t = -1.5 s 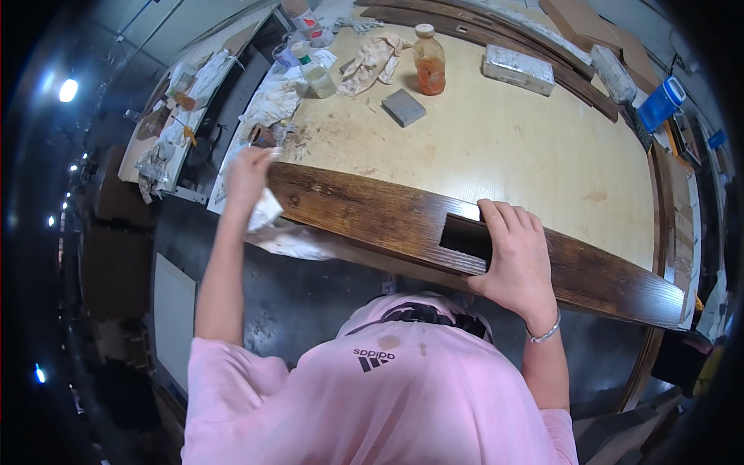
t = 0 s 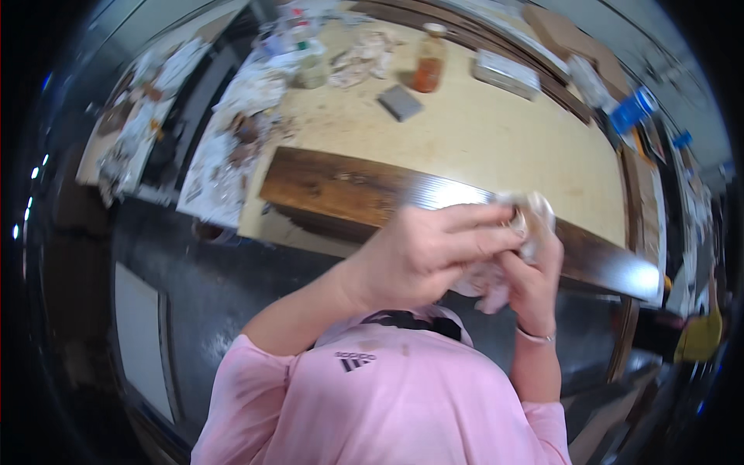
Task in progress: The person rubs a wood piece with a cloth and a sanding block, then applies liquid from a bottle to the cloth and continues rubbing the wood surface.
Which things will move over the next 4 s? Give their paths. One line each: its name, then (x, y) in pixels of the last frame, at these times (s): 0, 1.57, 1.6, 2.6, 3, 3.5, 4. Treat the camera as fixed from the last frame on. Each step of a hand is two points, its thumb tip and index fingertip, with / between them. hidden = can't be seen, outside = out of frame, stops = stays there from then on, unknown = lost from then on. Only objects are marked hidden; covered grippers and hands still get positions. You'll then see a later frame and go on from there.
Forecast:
stained white cloth: (511, 250) (590, 288) (590, 288) (592, 290) (593, 309) (626, 313) (638, 306)
small piece of sandpaper: hidden (452, 196) (451, 196) (500, 215) (557, 226) (563, 240) (571, 228)
left hand: (456, 247)/(481, 222) (431, 186)/(451, 180) (431, 187)/(451, 182) (484, 207)/(498, 204) (545, 217)/(553, 216) (556, 240)/(565, 235) (565, 229)/(570, 225)
right hand: (493, 251)/(498, 208) (566, 243)/(569, 240) (566, 244)/(569, 241) (561, 247)/(566, 248) (620, 293)/(625, 281) (619, 303)/(624, 292) (613, 306)/(620, 295)

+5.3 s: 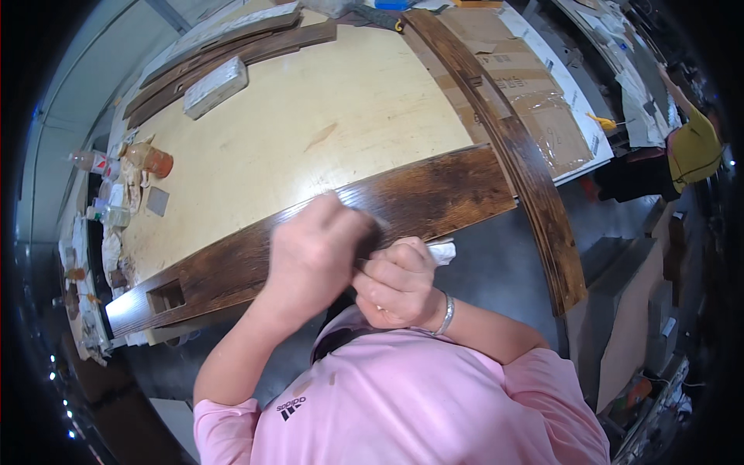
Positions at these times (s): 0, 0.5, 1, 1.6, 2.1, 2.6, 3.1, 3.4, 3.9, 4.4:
stained white cloth: (439, 252) (497, 251) (518, 247) (375, 238) (414, 219) (408, 221) (365, 253) (299, 264) stops
small piece of sandpaper: (377, 224) (475, 184) (429, 233) (188, 282) (223, 274) (227, 287) (180, 283) (161, 281) (164, 278) (167, 274)
left hand: (350, 228)/(359, 220) (461, 186)/(465, 178) (403, 242)/(414, 232) (184, 291)/(179, 284) (216, 283)/(202, 273) (228, 297)/(212, 287) (162, 292)/(156, 287) (155, 286)/(152, 280) (154, 282)/(151, 278) (163, 282)/(161, 277)
right hand: (366, 283)/(353, 274) (518, 217)/(521, 211) (559, 215)/(556, 213) (349, 225)/(339, 215) (344, 226)/(335, 213) (340, 222)/(332, 211) (301, 231)/(301, 225) (248, 241)/(244, 237) stops

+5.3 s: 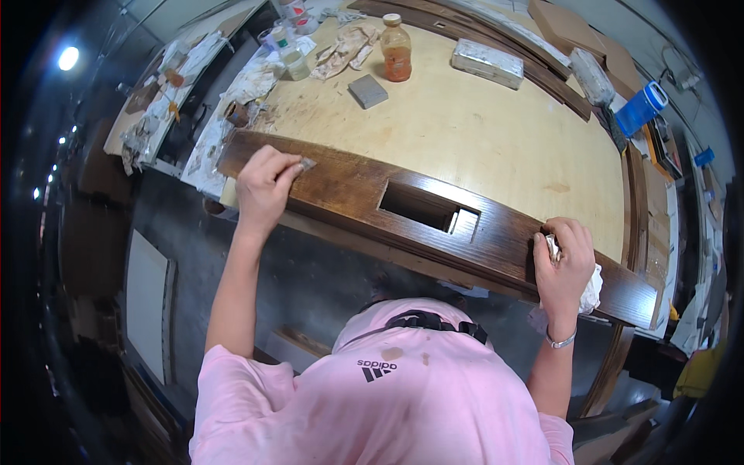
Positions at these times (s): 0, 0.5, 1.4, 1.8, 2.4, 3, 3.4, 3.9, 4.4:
stained white cloth: (589, 288) (584, 294) (543, 309) (540, 311) (531, 300) (537, 302) (535, 306) (533, 305) (523, 307)
small piece of sandpaper: (307, 164) (344, 183) (209, 157) (201, 162) hidden hidden hidden hidden hidden
left hand: (297, 165)/(296, 160) (335, 190)/(332, 184) (212, 164)/(221, 162) (207, 167)/(218, 170) (167, 301)/(182, 303) (208, 458)/(200, 449) (219, 451)/(217, 452) (323, 413)/(309, 382) (217, 386)/(207, 343)
right hand: (540, 238)/(549, 231) (542, 244)/(547, 235) (599, 250)/(599, 249) (601, 248)/(599, 247) (577, 218)/(585, 215) (572, 216)/(579, 211) (572, 219)/(579, 213) (572, 223)/(579, 220) (572, 237)/(574, 233)

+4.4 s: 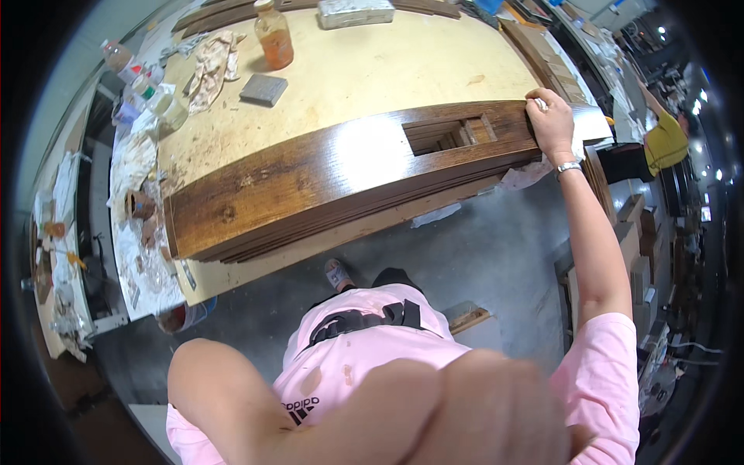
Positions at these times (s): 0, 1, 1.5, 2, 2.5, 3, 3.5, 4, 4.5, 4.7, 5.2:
stained white cloth: (529, 173) (167, 402) (238, 196) (452, 132) (537, 109) (523, 107) (591, 117) (617, 148) (572, 159) (566, 133) (582, 124)
left hand: (510, 426)/(467, 410) (242, 152)/(234, 165) (249, 165)/(242, 159) (241, 155)/(237, 163) (232, 157)/(229, 163) (225, 161)/(222, 166) (224, 159)/(224, 167) (217, 157)/(217, 165) (209, 159)/(209, 166) (202, 163)/(201, 171) (199, 167)/(198, 175)
right hand: (531, 99)/(528, 96) (275, 380)/(267, 365) (194, 306)/(200, 289) (487, 74)/(492, 55) (510, 120)/(511, 91) (491, 118)/(476, 97) (567, 104)/(563, 100) (591, 117)/(589, 115) (592, 130)/(590, 123) (560, 130)/(558, 118) (540, 100)/(534, 97)

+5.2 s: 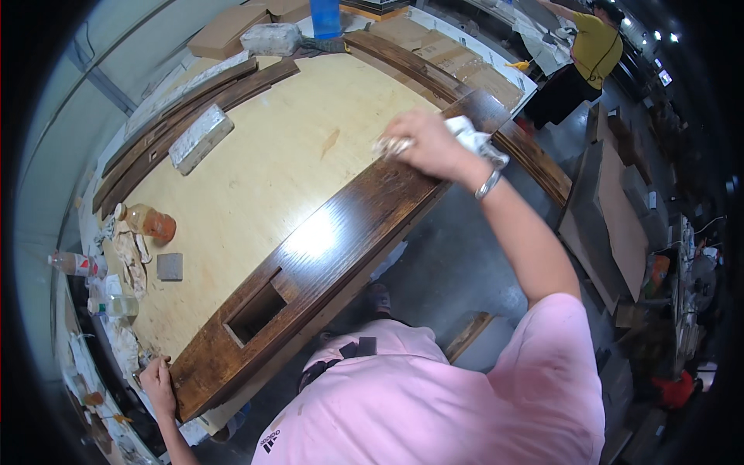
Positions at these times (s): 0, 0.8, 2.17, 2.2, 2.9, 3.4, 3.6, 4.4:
stained white cloth: (459, 137) (187, 184) (146, 294) (148, 295) (132, 302) (142, 302) (149, 308) (158, 319)
plastic bottle of orange liquid: (148, 222) (148, 222) (148, 222) (148, 222) (148, 222) (148, 222) (148, 222) (142, 275)
left hand: (161, 361)/(165, 361) (207, 241)/(200, 224) (130, 323)/(135, 313) (127, 326)/(130, 315) (130, 318)/(95, 299) (148, 319)/(136, 298) (145, 321)/(148, 308) (141, 308)/(139, 288)
right hand: (389, 147)/(384, 144) (145, 122)/(141, 161) (133, 229)/(137, 234) (139, 223)/(142, 226) (122, 284)/(123, 291) (118, 270)/(123, 282) (165, 212)/(173, 199) (159, 258)/(140, 250)

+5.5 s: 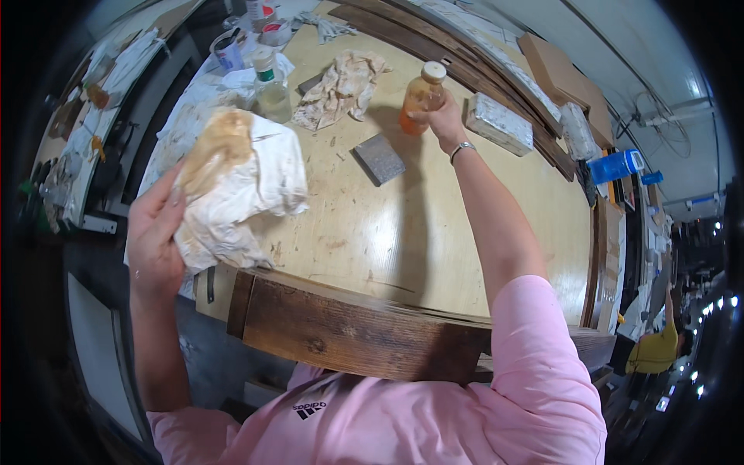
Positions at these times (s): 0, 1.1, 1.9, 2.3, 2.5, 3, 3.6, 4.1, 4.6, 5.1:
stained white cloth: (238, 186) (294, 324) (295, 341) (337, 370) (296, 345) (226, 322) (431, 399) (548, 375) (535, 371) (562, 369)
left hand: (181, 190)/(205, 155) (324, 310)/(328, 296) (305, 336)/(310, 321) (299, 350)/(298, 338) (379, 325)/(368, 303) (247, 266)/(248, 243) (424, 377)/(436, 368) (371, 281)/(364, 272) (360, 277)/(355, 267) (342, 265)/(337, 256)
right hand: (411, 113)/(427, 89) (454, 365)/(473, 315) (454, 360)/(471, 318) (447, 359)/(467, 319) (451, 357)/(469, 315) (455, 352)/(475, 305) (452, 377)/(442, 347) (513, 348)/(521, 336) (569, 325)/(574, 325) (574, 337)/(577, 336)

